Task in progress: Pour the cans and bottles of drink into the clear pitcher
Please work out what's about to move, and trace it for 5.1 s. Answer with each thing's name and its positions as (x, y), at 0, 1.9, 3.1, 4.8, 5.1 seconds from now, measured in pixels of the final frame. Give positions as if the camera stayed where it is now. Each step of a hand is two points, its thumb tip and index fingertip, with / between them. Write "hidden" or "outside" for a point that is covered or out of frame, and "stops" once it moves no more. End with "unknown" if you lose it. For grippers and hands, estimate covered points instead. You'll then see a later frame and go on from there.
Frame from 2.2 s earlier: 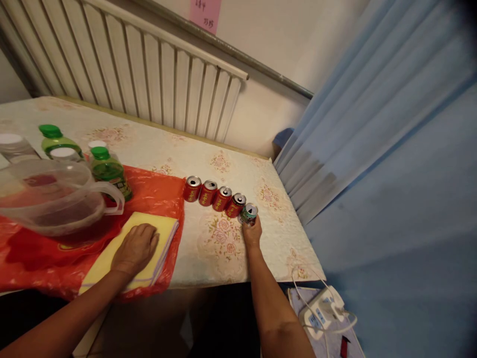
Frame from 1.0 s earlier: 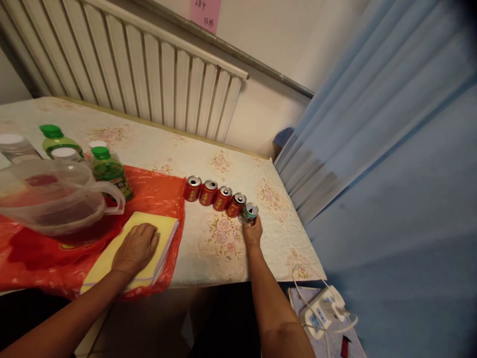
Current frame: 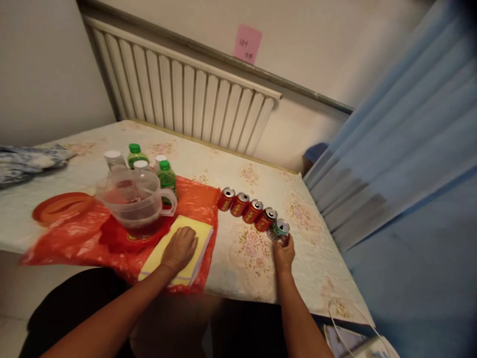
green-labelled plastic bottle: (167, 180) hidden (193, 221) (178, 240) (177, 245)
green bottle cap: (164, 164) hidden (201, 202) hidden (172, 233)
left hand: (196, 238)/(196, 240) (186, 239)/(190, 240) (191, 238)/(190, 221) (160, 262)/(173, 237) (156, 271)/(170, 245)

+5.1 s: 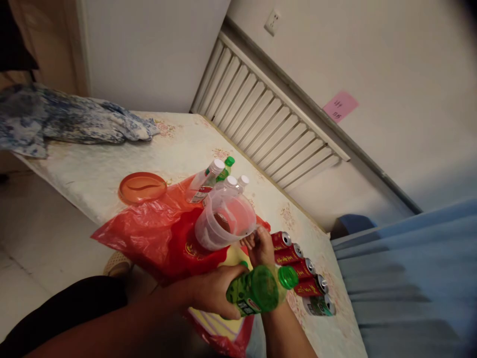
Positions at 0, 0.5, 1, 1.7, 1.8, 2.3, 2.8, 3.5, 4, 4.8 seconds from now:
green-labelled plastic bottle: (256, 289) (255, 270) (242, 232) (233, 227) stops
clear plastic pitcher: (223, 220) (265, 207) (307, 241) (307, 258) (307, 257) (305, 252) (305, 250) stops
left hand: (236, 317)/(249, 286) (234, 298)/(252, 263) (231, 252)/(236, 230) (228, 243)/(231, 225) stops
right hand: (258, 223)/(254, 240) (312, 206)/(312, 225) (360, 227)/(366, 252) (357, 234)/(364, 260) (356, 233)/(363, 258) (350, 222)/(361, 247) (346, 218)/(357, 242) (344, 217)/(358, 239) (343, 216)/(356, 237) (340, 214)/(355, 236)

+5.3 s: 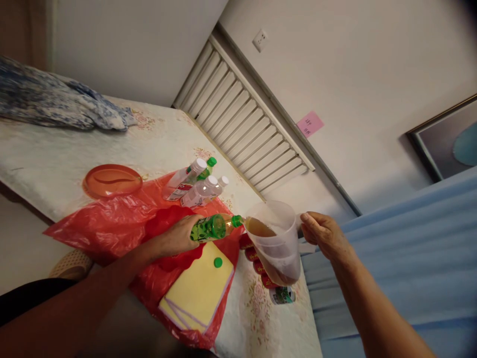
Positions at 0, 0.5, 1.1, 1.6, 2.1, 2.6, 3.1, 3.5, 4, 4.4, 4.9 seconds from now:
green-labelled plastic bottle: (212, 228) (213, 228) (213, 228) (213, 228) (212, 228) (212, 229) (212, 229) (212, 229) (210, 218) (195, 192) (178, 179)
clear plastic pitcher: (275, 242) (276, 242) (276, 242) (276, 242) (276, 242) (276, 242) (276, 242) (274, 243) (265, 238) (232, 218) (201, 215)
left hand: (207, 237)/(208, 224) (208, 236)/(208, 226) (209, 237)/(208, 225) (208, 238)/(207, 225) (206, 238)/(207, 226) (207, 238)/(206, 226) (207, 238)/(206, 226) (206, 237)/(206, 227) (200, 233)/(205, 213) (191, 211)/(187, 190) (180, 200)/(169, 182)
right hand: (300, 212)/(311, 231) (300, 214)/(310, 231) (301, 214)/(311, 231) (300, 213)/(310, 231) (299, 213)/(310, 230) (299, 213)/(310, 231) (298, 213)/(310, 231) (298, 216)/(309, 234) (302, 220)/(304, 241) (277, 215)/(270, 231) (238, 219)/(233, 237)

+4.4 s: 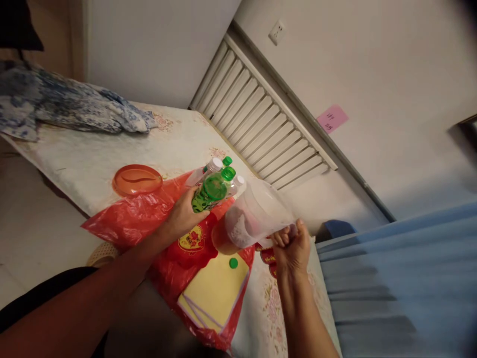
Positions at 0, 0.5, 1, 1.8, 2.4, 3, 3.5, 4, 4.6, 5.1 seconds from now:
green-labelled plastic bottle: (211, 191) (195, 178) (194, 181) (234, 282) (277, 344) (273, 345) (274, 346) (274, 337) (295, 329) (301, 287)
green bottle cap: (233, 263) (233, 263) (233, 263) (261, 281) outside outside outside (304, 309) (327, 315) (326, 282)
clear plastic pitcher: (249, 219) (218, 215) stops
left hand: (208, 209)/(204, 189) (197, 199)/(187, 181) (198, 200)/(188, 183) (224, 302)/(217, 268) (254, 354)/(254, 312) (247, 356)/(250, 314) outside/(253, 319) (251, 352)/(253, 312) (263, 344)/(264, 295) (230, 276)/(231, 267)
right hand: (299, 217)/(290, 234) (255, 220)/(250, 238) (245, 250)/(249, 243) (256, 276)/(253, 273) outside/(333, 335) (324, 351)/(325, 337) outside/(326, 319) (302, 344)/(309, 293) (280, 335)/(283, 314) (288, 285)/(290, 277)

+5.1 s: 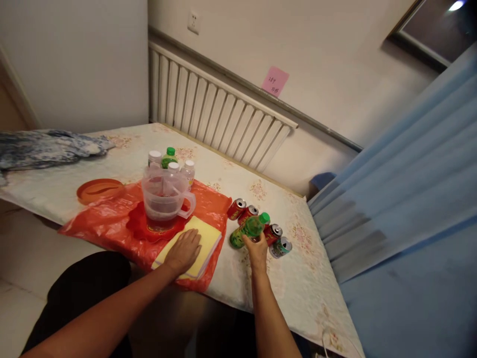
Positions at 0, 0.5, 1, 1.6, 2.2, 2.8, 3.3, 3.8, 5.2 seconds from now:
green-labelled plastic bottle: (250, 230) (241, 217) (240, 216) (238, 214) (237, 214) (237, 214) (232, 212) stops
green bottle cap: (265, 218) (252, 206) (250, 203) (247, 200) stops
clear plastic bottle with pale label: (188, 175) (188, 175) (188, 175) (188, 175) (188, 175) (188, 175) (188, 175) (188, 175) (198, 182)
white bottle cap: (189, 163) (189, 163) (189, 163) (189, 163) (189, 163) (189, 163) (189, 163) (189, 163) (207, 176)
right hand: (244, 234)/(250, 228) (236, 222)/(243, 215) (232, 230)/(240, 223) (231, 229)/(238, 221) (231, 229)/(238, 221) (231, 229)/(237, 222) (236, 241)/(241, 236) (228, 253)/(232, 249) (206, 179)/(202, 173)

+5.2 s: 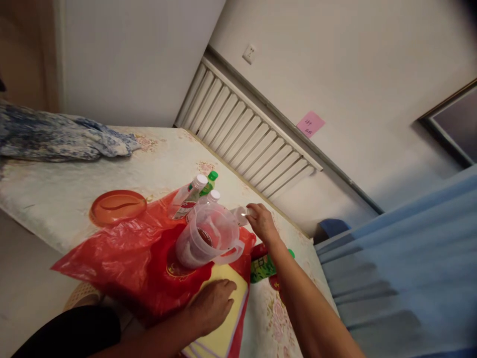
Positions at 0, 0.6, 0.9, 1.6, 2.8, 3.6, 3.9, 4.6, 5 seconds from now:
clear plastic pitcher: (206, 236) (206, 236) (206, 236) (206, 236) (206, 236) (207, 235) (210, 228) (274, 243) (283, 269)
clear plastic bottle with pale label: (238, 217) (256, 287) (252, 304) (248, 309) (245, 312) (241, 313) (238, 312) (227, 260) (221, 248)
white bottle cap: (248, 212) (286, 282) (279, 304) (275, 306) hidden hidden hidden (225, 284) (225, 284)
left hand: (228, 299)/(236, 294) (241, 306)/(240, 265) (239, 326)/(247, 286) (236, 337)/(247, 291) (228, 340)/(240, 295) (221, 352)/(237, 296) (215, 353)/(233, 301) (215, 288)/(227, 251) (212, 269)/(219, 240)
right hand: (248, 216)/(245, 208) (282, 283)/(277, 271) (269, 308)/(265, 290) (273, 311)/(267, 293) (231, 271)/(230, 279) (239, 243)/(238, 258) (243, 232)/(244, 248) (316, 240)/(323, 262) (328, 255)/(337, 281)

